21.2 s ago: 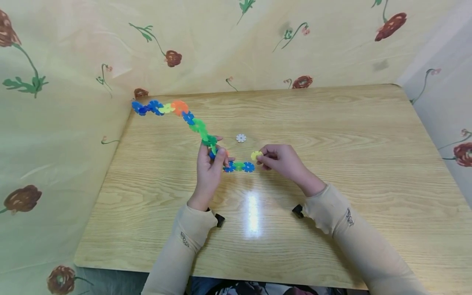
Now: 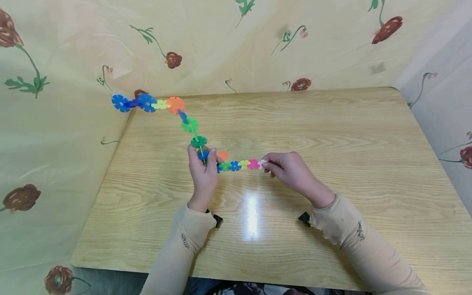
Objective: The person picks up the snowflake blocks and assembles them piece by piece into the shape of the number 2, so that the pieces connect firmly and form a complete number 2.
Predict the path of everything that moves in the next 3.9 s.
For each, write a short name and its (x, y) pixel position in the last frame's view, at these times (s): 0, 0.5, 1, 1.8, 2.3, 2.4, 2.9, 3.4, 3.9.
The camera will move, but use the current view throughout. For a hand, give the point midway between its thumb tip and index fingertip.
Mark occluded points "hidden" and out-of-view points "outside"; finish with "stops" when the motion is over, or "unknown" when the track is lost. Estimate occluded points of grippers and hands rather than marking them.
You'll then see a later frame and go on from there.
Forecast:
multicolored snowflake block chain: (199, 142) (201, 143) (198, 142) (191, 143) (183, 145) stops
blue snowflake block: (235, 166) (234, 167) (232, 166) (228, 169) (221, 170) stops
yellow snowflake block: (245, 165) (244, 167) (241, 165) (237, 168) (231, 169) stops
pink snowflake block: (254, 165) (253, 167) (250, 165) (246, 168) (240, 170) stops
white snowflake block: (263, 164) (261, 165) (258, 164) (254, 167) (248, 169) (248, 169) (249, 170) stops
orange snowflake block: (223, 156) (223, 156) (223, 156) (223, 156) (223, 156) (223, 156) (226, 158) (233, 162) (239, 164)
left hand: (218, 145) (219, 147) (217, 146) (211, 146) (203, 147) stops
right hand: (270, 167) (268, 168) (268, 167) (252, 156) (232, 153) (230, 153) (234, 158) (241, 160) (249, 163)

